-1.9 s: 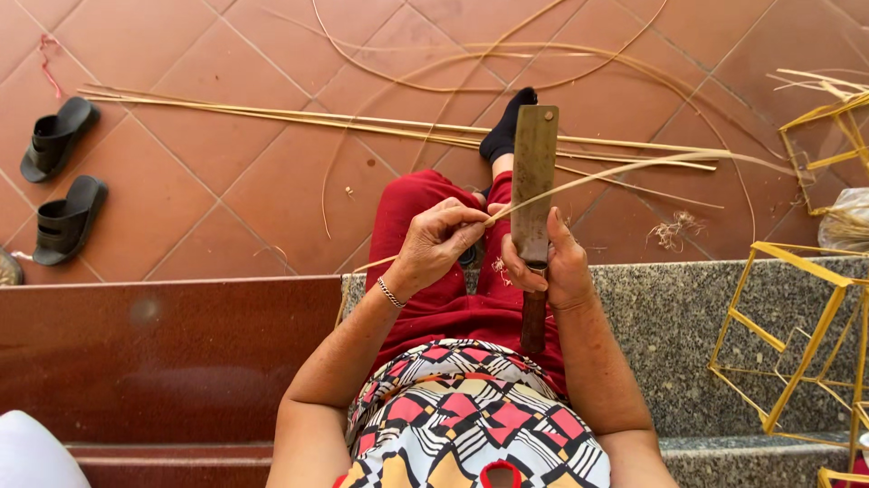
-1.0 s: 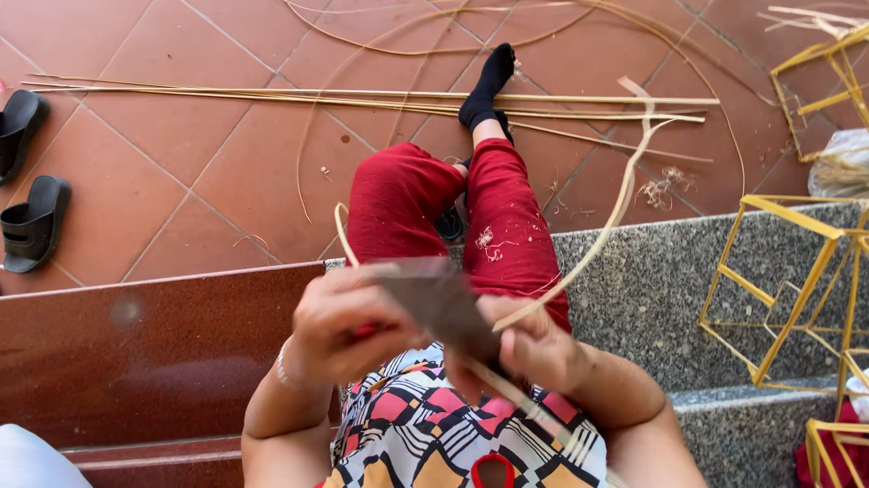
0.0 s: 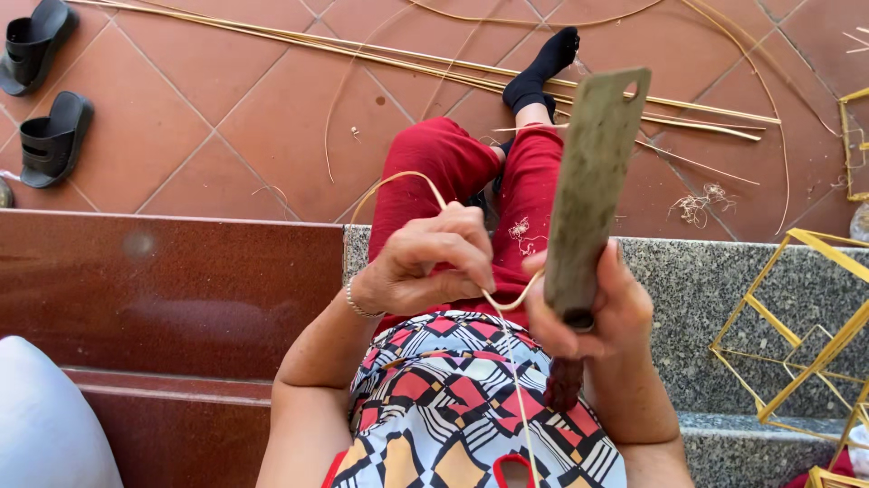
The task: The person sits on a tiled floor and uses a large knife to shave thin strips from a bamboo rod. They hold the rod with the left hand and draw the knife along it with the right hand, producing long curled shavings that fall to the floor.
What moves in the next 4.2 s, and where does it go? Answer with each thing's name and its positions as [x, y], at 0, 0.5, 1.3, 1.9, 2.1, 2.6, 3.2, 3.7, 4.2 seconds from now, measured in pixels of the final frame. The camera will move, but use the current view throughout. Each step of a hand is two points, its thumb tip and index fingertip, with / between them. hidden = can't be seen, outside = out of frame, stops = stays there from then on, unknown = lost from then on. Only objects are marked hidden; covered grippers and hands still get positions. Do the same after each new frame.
large knife with wooden handle: [587, 230] [602, 190] [564, 214] [524, 200] [529, 201] [530, 218] [545, 245] [531, 203] [538, 196]
long flexible bamboo strip: [516, 301] [528, 226] [519, 209] [493, 198] [495, 194] [494, 204] [497, 194] [541, 192] [529, 203]
left hand: [483, 297]/[483, 284] [471, 242]/[477, 252] [469, 214]/[469, 207] [455, 213]/[460, 214] [454, 212]/[455, 213] [447, 227]/[443, 229] [432, 214]/[437, 218] [475, 210]/[478, 204] [467, 205]/[475, 207]
right hand: [620, 242]/[532, 259] [633, 182]/[566, 181] [589, 221]/[515, 200] [550, 186]/[497, 192] [555, 179]/[503, 182] [550, 181]/[502, 189] [572, 219]/[505, 210] [561, 192]/[496, 191] [570, 199]/[503, 191]

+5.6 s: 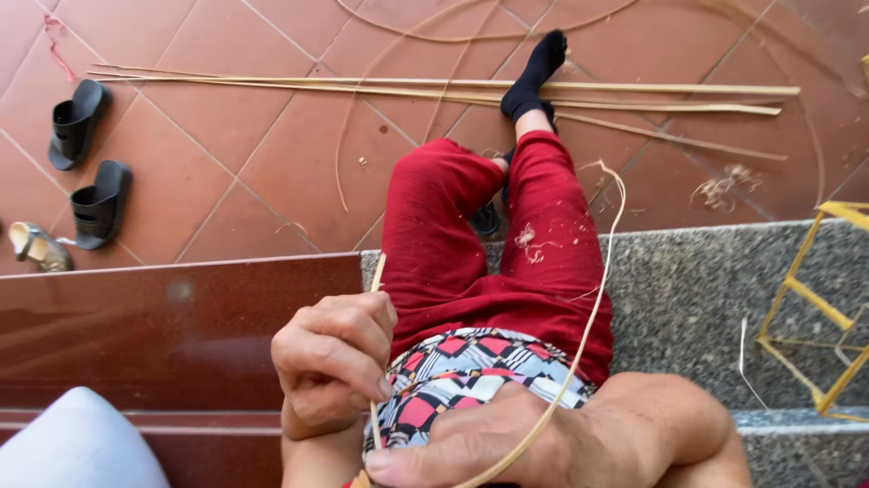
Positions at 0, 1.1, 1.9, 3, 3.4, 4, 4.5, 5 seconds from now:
large knife with wooden handle: hidden [517, 288] [546, 181] [630, 140] [622, 174] [509, 186] [617, 163] [710, 172]
long flexible bamboo strip: [523, 441] [578, 273] [495, 229] [520, 175] [520, 171] [526, 163] [537, 159] [634, 162]
thin bamboo sliver: hidden hidden [436, 365] [454, 319] [461, 311] [455, 301] [407, 215] [279, 231]
left hand: [377, 412]/[386, 386] [460, 347]/[463, 334] [423, 233]/[443, 264] [424, 224]/[432, 219] [427, 209]/[431, 203] [482, 266]/[480, 258] [360, 204]/[373, 215] [210, 213]/[216, 211]
right hand: outside/[406, 454] [578, 295]/[487, 333] [579, 163]/[513, 171] [663, 126]/[610, 120] [639, 181]/[557, 157] [532, 172]/[482, 184] [645, 145]/[592, 149] [741, 154]/[688, 151]

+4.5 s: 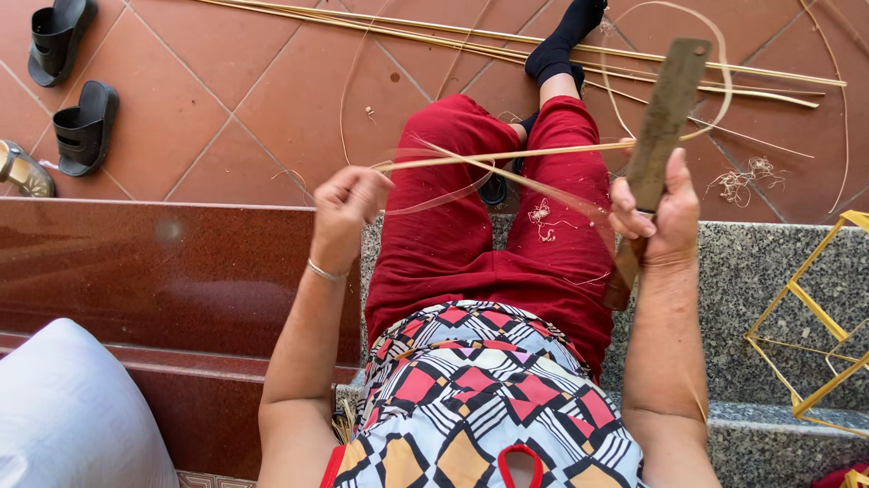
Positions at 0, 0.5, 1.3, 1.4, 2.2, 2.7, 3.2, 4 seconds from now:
large knife with wooden handle: [653, 163] [747, 184] [807, 228] [803, 224] [605, 184] [548, 196] [549, 185] [502, 211]
long flexible bamboo strip: [570, 149] [667, 162] [755, 169] [752, 168] [561, 186] [476, 194] [456, 195] [491, 210]
thin bamboo sliver: [434, 201] [286, 194] [158, 125] [137, 109] [252, 157] stops
left hand: [374, 175]/[386, 188] [211, 165]/[218, 163] [92, 167]/[91, 154] [107, 136]/[107, 127] [393, 230]/[391, 182] [371, 232]/[379, 217] [240, 267]/[244, 265] [481, 213]/[487, 205]
right hand: [688, 147]/[629, 144] [784, 168]/[728, 158] [855, 184]/[823, 171] [850, 185]/[824, 170] [641, 181]/[565, 174] [573, 196]/[508, 185] [571, 171]/[521, 157] [518, 222]/[497, 200]

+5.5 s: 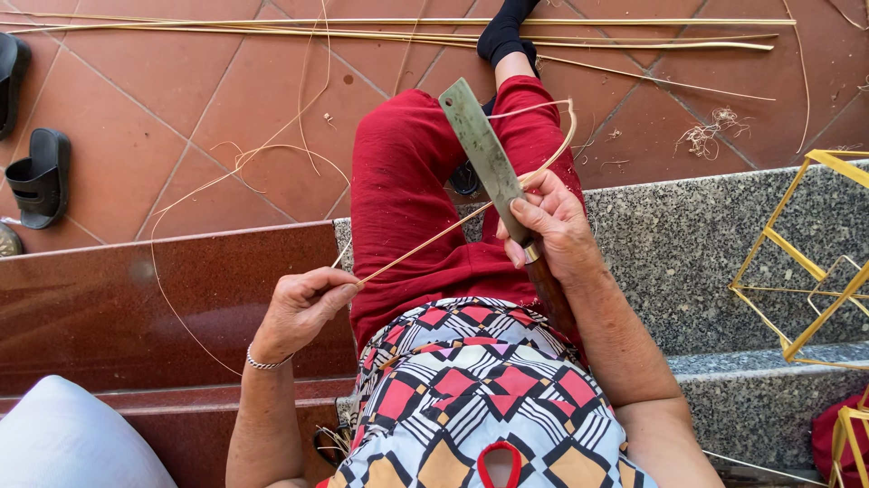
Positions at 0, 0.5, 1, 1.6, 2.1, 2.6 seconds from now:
large knife with wooden handle: [502, 197] [508, 188] [517, 179] [489, 199] [505, 210] [494, 215]
long flexible bamboo strip: [448, 229] [443, 224] [440, 220] [444, 239] [465, 210] [462, 217]
left hand: [352, 290]/[358, 283] [309, 302]/[316, 297] [281, 306]/[288, 303] [355, 269]/[352, 234] [444, 235]/[447, 222] [442, 237]/[448, 225]
right hand: [518, 203]/[515, 192] [520, 196]/[522, 181] [532, 187]/[537, 171] [505, 205]/[506, 190] [519, 220]/[535, 165] [507, 230]/[513, 168]

